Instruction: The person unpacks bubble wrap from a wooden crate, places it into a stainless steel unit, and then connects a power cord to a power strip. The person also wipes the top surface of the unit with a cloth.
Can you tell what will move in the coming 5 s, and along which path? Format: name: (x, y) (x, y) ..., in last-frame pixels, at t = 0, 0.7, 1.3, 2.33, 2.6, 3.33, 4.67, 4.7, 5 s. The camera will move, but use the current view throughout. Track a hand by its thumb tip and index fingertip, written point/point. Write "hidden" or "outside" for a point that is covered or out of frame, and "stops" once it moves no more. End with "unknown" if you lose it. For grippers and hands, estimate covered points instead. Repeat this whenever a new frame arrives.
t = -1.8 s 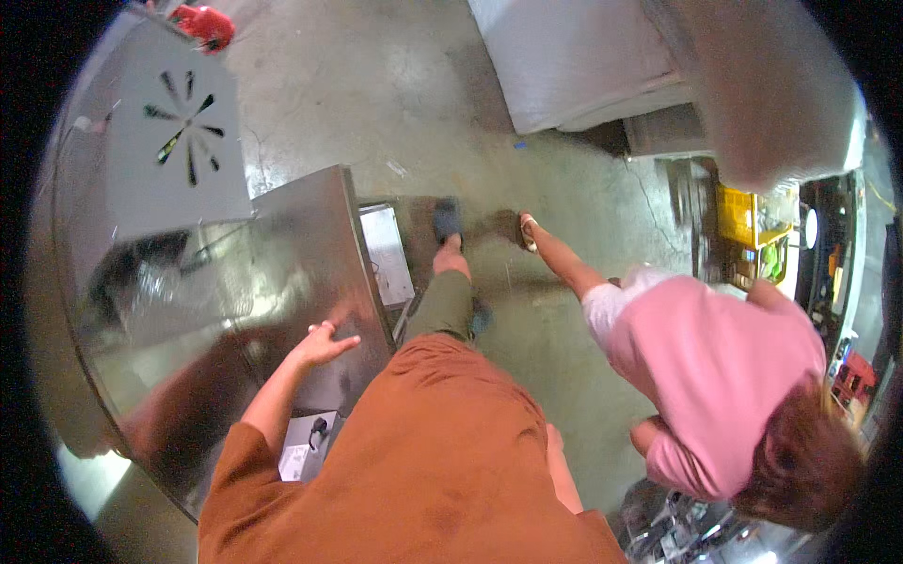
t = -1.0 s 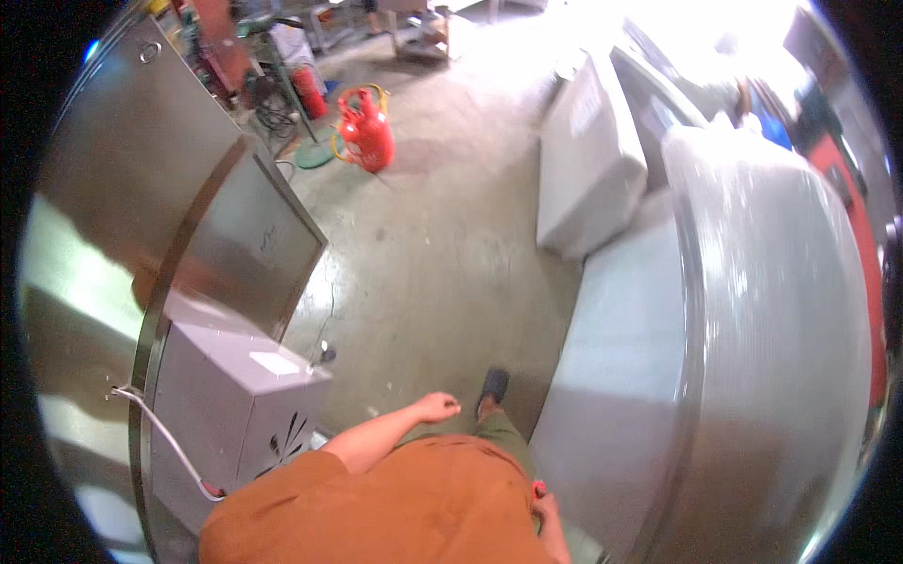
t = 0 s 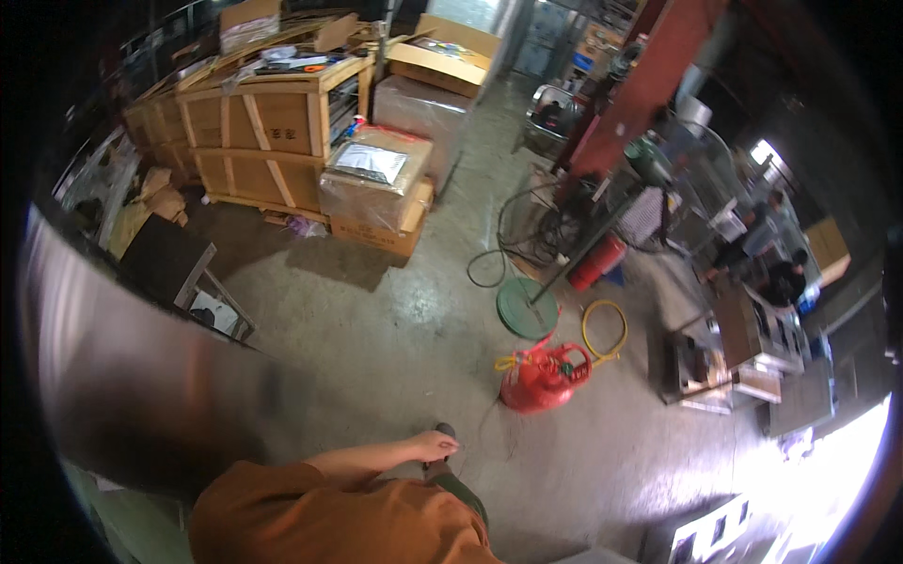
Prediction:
red tape dispenser with tape roll: (424, 526) (479, 284) (386, 216) (251, 154) (233, 143) (224, 155) (234, 218) stops
clear bubble wrap sheet: hidden hidden hidden hidden hidden hidden (322, 244) (322, 244) (299, 234)
small purple plastic bag: (303, 226) (303, 226) (303, 226) (303, 226) (303, 226) (303, 226) (303, 226) (303, 226) (287, 244)
left hand: (455, 450)/(457, 446) (352, 386)/(348, 392) (266, 268)/(271, 272) (201, 92)/(203, 93) (224, 84)/(226, 83) (212, 101)/(214, 105) (320, 245)/(328, 242) (323, 248)/(333, 244) (291, 243)/(295, 243)
right hand: (465, 541)/(475, 537) (484, 310)/(487, 301) (378, 246)/(377, 248) (258, 176)/(265, 183) (244, 166)/(254, 167) (224, 179)/(230, 188) (233, 212)/(234, 230) stops

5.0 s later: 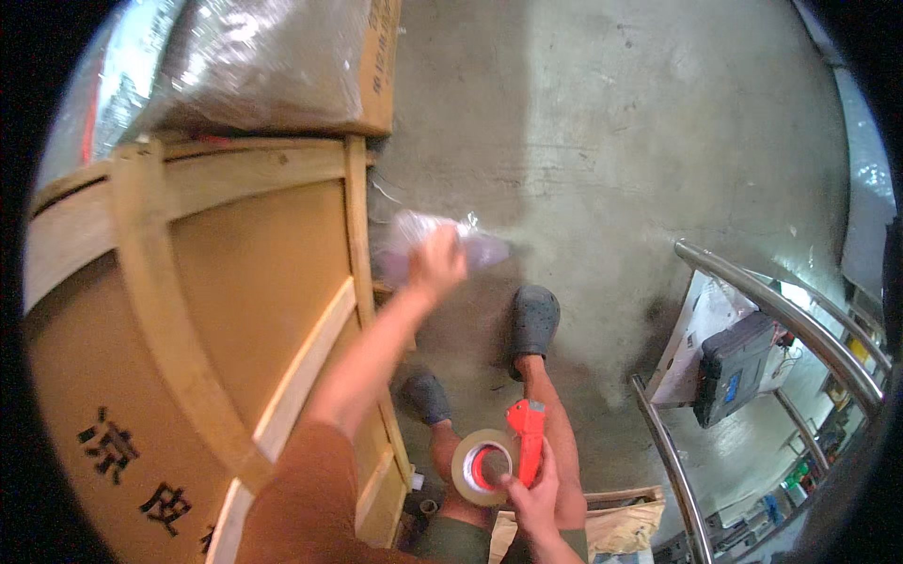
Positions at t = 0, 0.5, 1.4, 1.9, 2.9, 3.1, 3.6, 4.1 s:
red tape dispenser with tape roll: (502, 454) outside hidden hidden hidden hidden hidden hidden
clear bubble wrap sheet: (423, 230) (263, 544) hidden (118, 425) hidden hidden hidden hidden
small purple plastic bag: (473, 252) (631, 227) hidden hidden hidden hidden hidden hidden
right hand: (502, 477)/(538, 436) outside/(643, 561) unknown

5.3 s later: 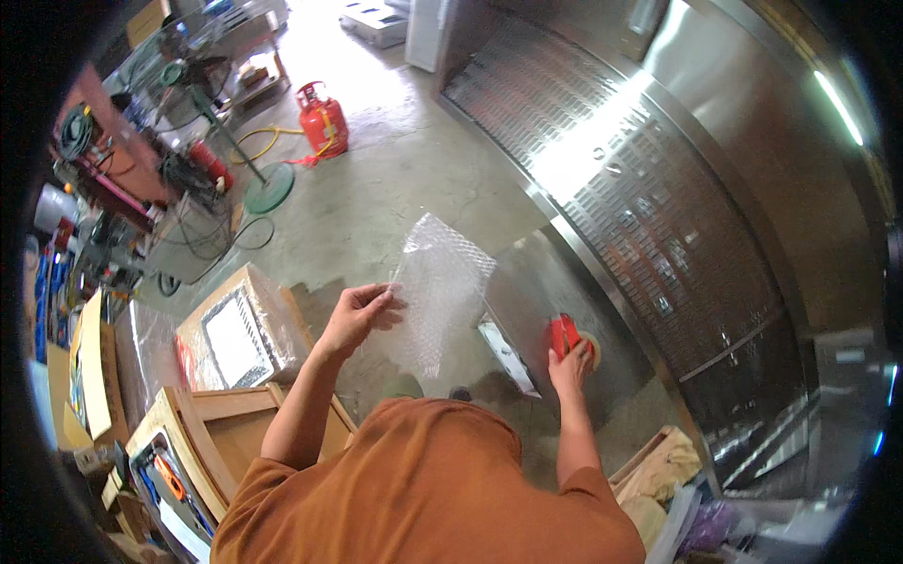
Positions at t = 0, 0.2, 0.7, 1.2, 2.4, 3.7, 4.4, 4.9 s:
red tape dispenser with tape roll: (571, 343) (574, 349) (484, 243) (371, 101) (508, 43) (683, 282) hidden hidden
clear bubble wrap sheet: (440, 286) (425, 278) (370, 180) (340, 108) (488, 27) (730, 158) (801, 266) (823, 346)
left hand: (389, 291)/(401, 290) (374, 280)/(388, 283) (333, 184)/(339, 196) (313, 106)/(315, 113) (500, 39)/(504, 43) (743, 165)/(739, 167) (807, 272)/(803, 273) (824, 343)/(821, 343)
right hand: (555, 350)/(589, 336) (558, 362)/(586, 346) (480, 253)/(491, 238) (367, 108)/(365, 103) (496, 39)/(500, 45) (683, 261)/(685, 269) (807, 282)/(808, 286) (827, 350)/(827, 366)

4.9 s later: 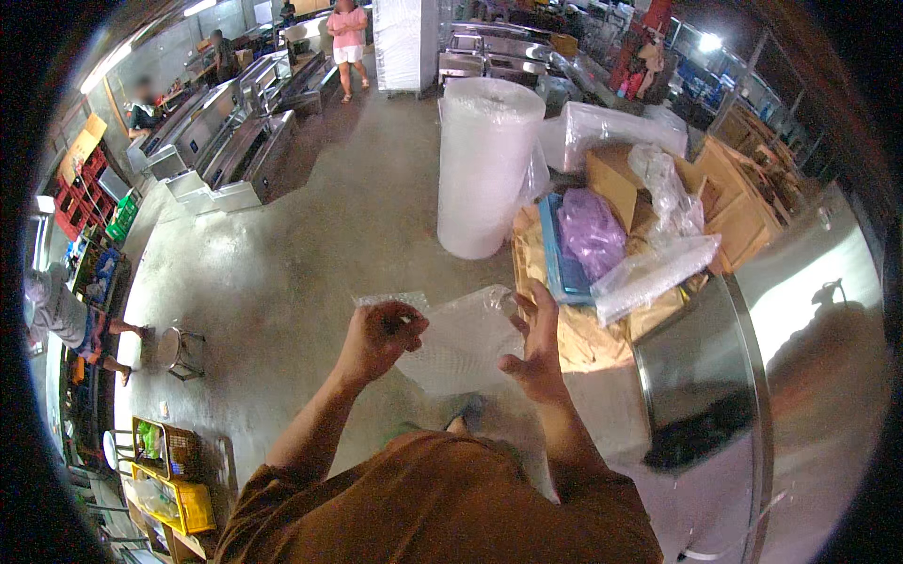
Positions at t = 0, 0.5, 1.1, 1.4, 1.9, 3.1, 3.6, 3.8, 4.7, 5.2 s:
clear bubble wrap sheet: (459, 338) (493, 270) (500, 244) (483, 245) (490, 263) (514, 251) (539, 240) (540, 242) (575, 339) (654, 400)
left hand: (422, 324)/(419, 329) (466, 256)/(459, 257) (504, 230)/(507, 216) (500, 215)/(498, 217) (479, 211)/(478, 214) (491, 222)/(493, 231) (435, 207)/(434, 216) (443, 207)/(452, 207) (649, 310)/(647, 311) (715, 405)/(719, 407)
right hand: (500, 339)/(521, 297) (511, 255)/(520, 246) (503, 242)/(512, 229) (496, 245)/(512, 242) (506, 245)/(519, 260) (546, 224)/(553, 236) (578, 225)/(580, 234) (593, 219)/(592, 230) (574, 422)/(570, 420) (608, 452)/(604, 448)

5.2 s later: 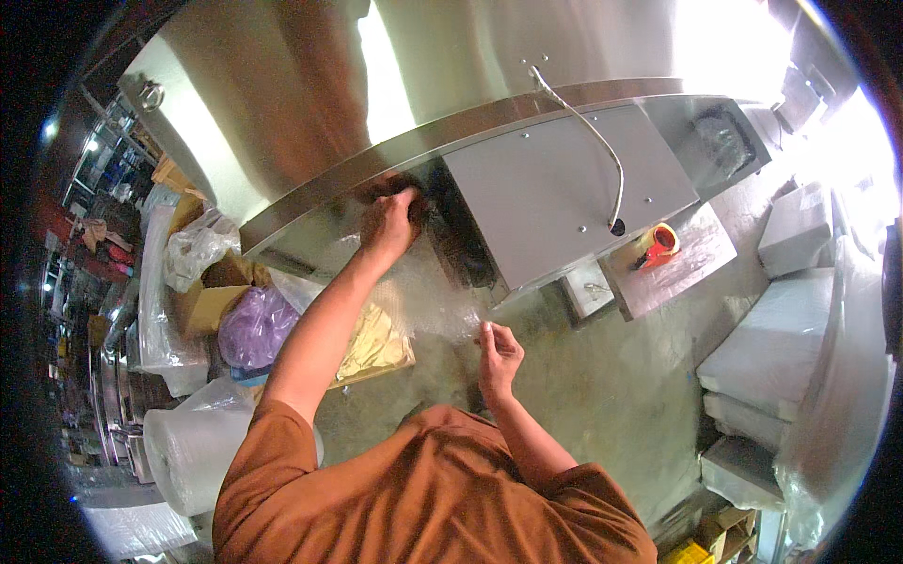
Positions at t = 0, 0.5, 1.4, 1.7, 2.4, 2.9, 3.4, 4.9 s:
red tape dispenser with tape roll: (656, 245) (656, 245) (656, 245) (656, 245) (656, 245) (656, 245) (663, 241) (473, 431)
clear bubble wrap sheet: (416, 289) (423, 285) (436, 296) (424, 280) (440, 287) (414, 254) hidden (419, 285)
left hand: (414, 200)/(415, 193) (410, 203)/(412, 208) (421, 205)/(420, 210) (421, 205)/(417, 210) (459, 268)/(429, 205) (430, 275)/(421, 217) (415, 281)/(411, 222) (456, 425)/(460, 423)
right hand: (486, 326)/(481, 328) (473, 313)/(468, 318) (485, 340)/(480, 341) (471, 307)/(464, 317) (457, 289)/(451, 281) (508, 340)/(513, 342) (654, 270)/(653, 249) (475, 462)/(507, 442)

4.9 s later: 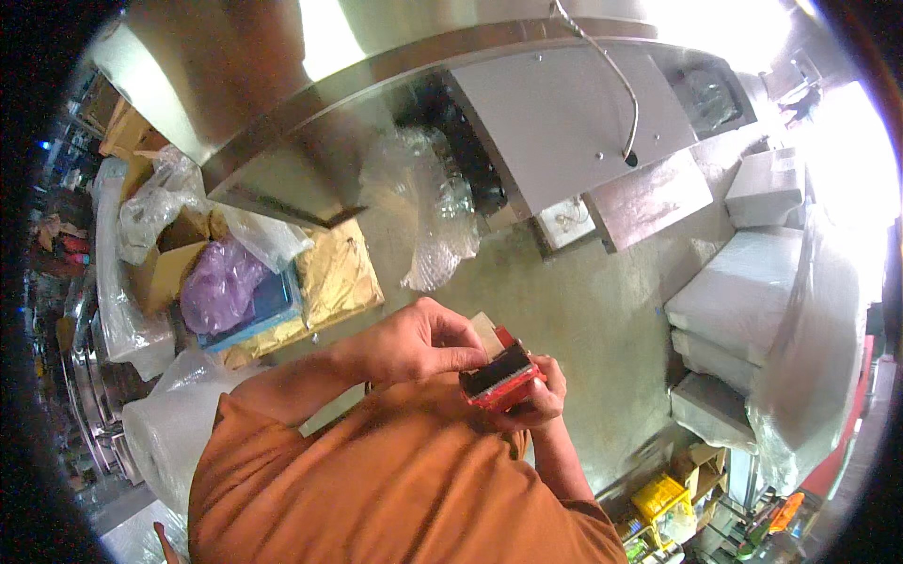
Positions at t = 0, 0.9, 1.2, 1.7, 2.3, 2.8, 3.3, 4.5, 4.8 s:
red tape dispenser with tape roll: (501, 372) (535, 429) (515, 426) (516, 427) (505, 323) (486, 255) (478, 264) (502, 344) (513, 354)
clear bubble wrap sheet: (423, 204) (423, 204) (423, 204) (423, 204) (438, 220) (426, 189) (436, 202) (420, 166) (420, 143)
left hand: (481, 367)/(482, 364) (496, 412)/(490, 402) (490, 403)/(484, 392) (490, 414)/(494, 407) (455, 129)/(449, 129) (420, 124)/(422, 110) (423, 120)/(419, 109) (487, 246)/(474, 227) (462, 209)/(456, 177)
right hand: (486, 404)/(525, 380) (522, 463)/(565, 411) (550, 448)/(542, 415) (505, 461)/(551, 413) (494, 346)/(518, 297) (472, 292)/(494, 235) (468, 301)/(484, 254) (481, 357)/(500, 347) (485, 371)/(508, 360)

